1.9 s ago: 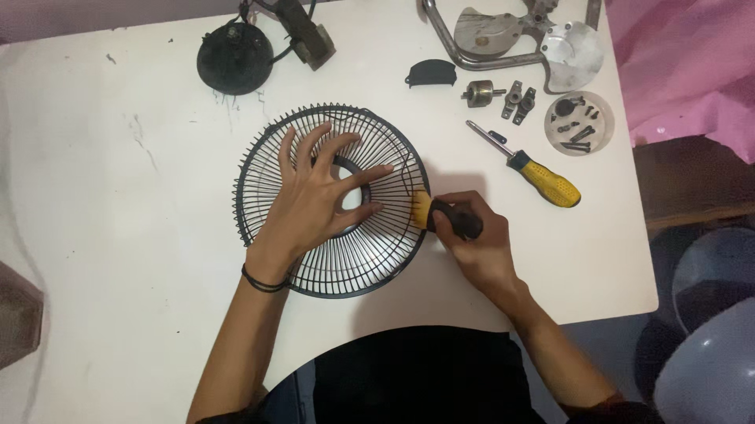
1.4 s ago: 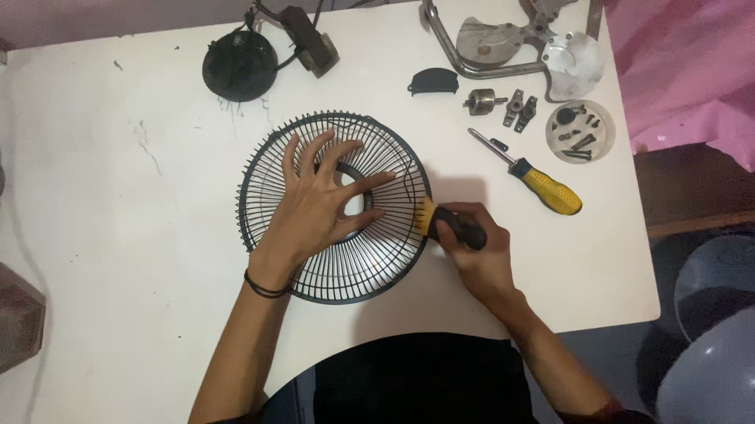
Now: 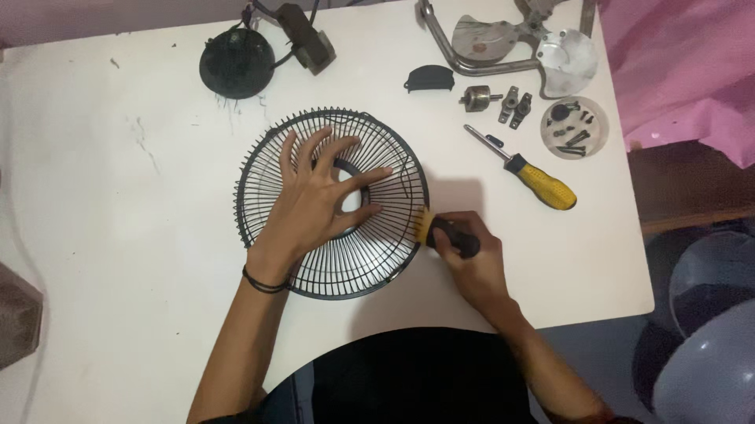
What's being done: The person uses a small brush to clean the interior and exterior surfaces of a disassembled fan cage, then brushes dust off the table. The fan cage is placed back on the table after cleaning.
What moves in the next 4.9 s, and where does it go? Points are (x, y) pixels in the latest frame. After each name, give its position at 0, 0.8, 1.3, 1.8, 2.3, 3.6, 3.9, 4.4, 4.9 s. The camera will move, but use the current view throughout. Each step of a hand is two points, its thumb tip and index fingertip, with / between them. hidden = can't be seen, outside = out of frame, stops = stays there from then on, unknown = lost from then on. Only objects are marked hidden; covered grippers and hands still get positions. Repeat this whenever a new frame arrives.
small black brush with yellow bristles: (447, 234) (442, 244) (451, 214) (450, 197) (447, 200) (441, 189) (446, 188) (444, 191) (449, 180)
right hand: (438, 235)/(444, 220) (431, 250)/(437, 232) (442, 221)/(450, 204) (442, 202)/(445, 187) (434, 203)/(439, 186) (430, 197)/(433, 177) (431, 191)/(436, 173) (426, 199)/(433, 179) (436, 175)/(439, 165)

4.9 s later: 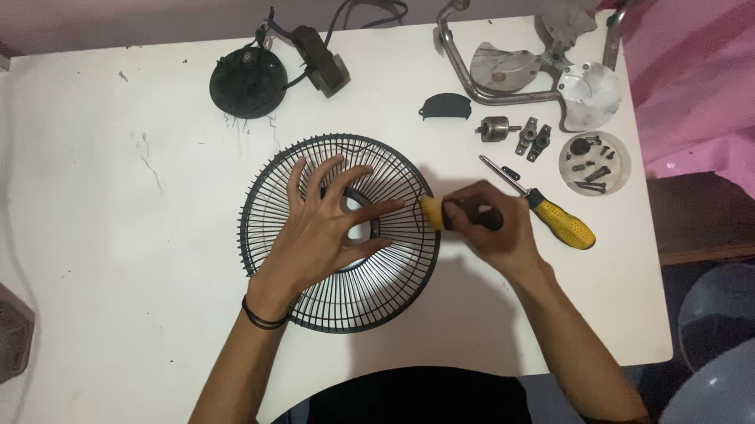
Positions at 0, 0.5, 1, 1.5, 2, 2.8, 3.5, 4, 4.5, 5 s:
small black brush with yellow bristles: (460, 213) (461, 209) (457, 210) (462, 213) (458, 212) (397, 131) (452, 190) (469, 223) (445, 204) (440, 215)
right hand: (447, 208)/(450, 197) (451, 200)/(457, 194) (446, 209)/(449, 202) (457, 199)/(459, 197) (451, 206)/(454, 202) (379, 140)/(382, 129) (444, 189)/(448, 189) (468, 208)/(467, 203) (442, 206)/(440, 190) (434, 225)/(435, 205)

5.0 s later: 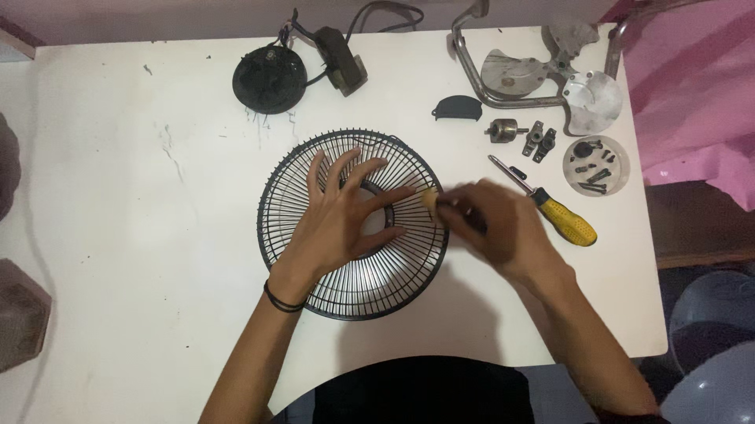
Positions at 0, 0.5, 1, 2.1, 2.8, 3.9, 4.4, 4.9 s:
small black brush with yellow bristles: (451, 208) (450, 242) (453, 237) (428, 246) (407, 209) (391, 210) (398, 200) (424, 177)
left hand: (402, 244)/(410, 199) (401, 242)/(411, 198) (405, 240)/(410, 199) (376, 244)/(376, 206) (373, 227)/(379, 198) (350, 216)/(354, 211) (359, 209)/(364, 202) (350, 197)/(373, 186)
right hand: (445, 218)/(446, 199) (442, 249)/(441, 234) (446, 241)/(447, 225) (417, 255)/(414, 233) (402, 210)/(397, 192) (434, 188)/(425, 191) (410, 233)/(410, 214) (429, 185)/(421, 205)

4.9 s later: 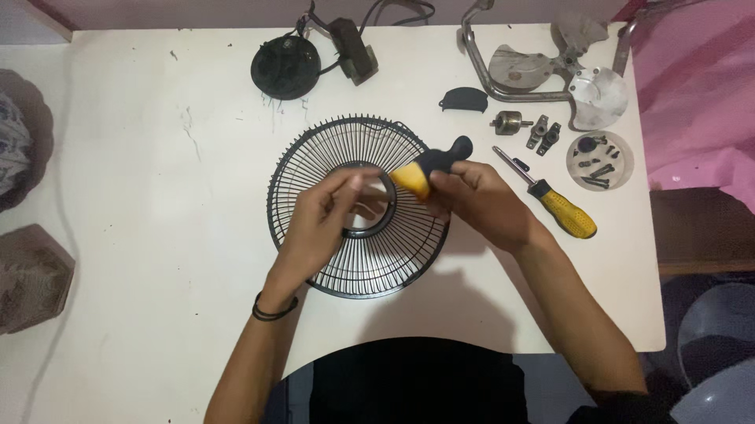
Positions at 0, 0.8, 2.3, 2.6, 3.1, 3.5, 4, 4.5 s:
black wire fan cage: (359, 207) (359, 207) (367, 201) (381, 157) (326, 140) (272, 141) (143, 182) (152, 180)
small black brush with yellow bristles: (431, 166) (419, 191) (489, 148) (515, 112) (453, 96) (420, 92) (258, 83) (237, 83)
left hand: (359, 180)/(382, 172) (383, 200)/(388, 187) (417, 285)/(395, 196) (343, 225)/(332, 115) (175, 188)/(274, 102) (115, 189)/(200, 132) (59, 237)/(29, 215) (75, 247)/(81, 219)
right hand: (434, 173)/(427, 194) (429, 189)/(415, 184) (509, 148)/(495, 144) (547, 113)/(523, 104) (478, 106)/(446, 97) (445, 98)/(420, 86) (278, 82)/(264, 80) (249, 79)/(243, 79)

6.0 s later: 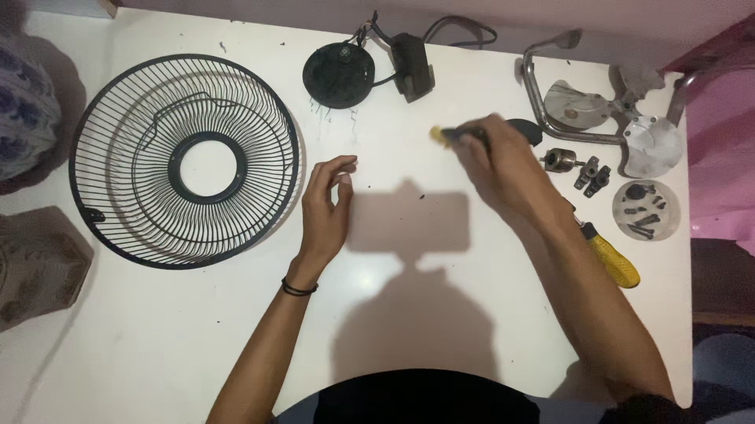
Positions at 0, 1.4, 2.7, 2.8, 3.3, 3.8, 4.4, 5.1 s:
small black brush with yellow bristles: (458, 137) (393, 166) (447, 201) (452, 200) (482, 209) (498, 240) (538, 238) (460, 273)
left hand: (347, 176)/(354, 159) (325, 168)/(353, 159) (371, 193)/(386, 181) (371, 194)/(386, 183) (374, 192)/(388, 186) (378, 191)/(391, 189) stops
right hand: (464, 144)/(462, 147) (400, 173)/(384, 167) (455, 212)/(452, 204) (474, 211)/(464, 210) (491, 217)/(479, 209) (506, 253)/(499, 243) (546, 241)/(547, 234) (472, 285)/(468, 276)

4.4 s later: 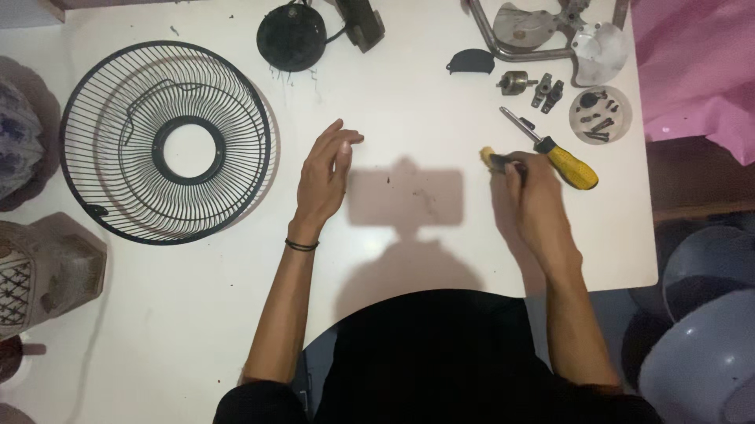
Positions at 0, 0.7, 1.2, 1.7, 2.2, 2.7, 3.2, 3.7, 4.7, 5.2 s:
small black brush with yellow bristles: (503, 163) (433, 208) (432, 229) (443, 197) (441, 163) (417, 151) (373, 172) (346, 201) (353, 196) (383, 179)
left hand: (348, 142)/(362, 143) (349, 143)/(361, 143) (345, 148)/(364, 150) (322, 188)/(345, 185) (312, 190)/(335, 187) (309, 186)/(331, 180) (308, 184)/(325, 174) (296, 182)/(321, 173) (285, 183)/(317, 172) (318, 190)/(337, 184)
right hand: (509, 163)/(512, 158) (445, 216)/(443, 210) (436, 236)/(430, 224) (452, 218)/(447, 201) (446, 169)/(446, 159) (417, 155)/(416, 147) (377, 175)/(370, 169) (353, 208)/(343, 202) (361, 201)/(351, 196) (389, 190)/(383, 175)

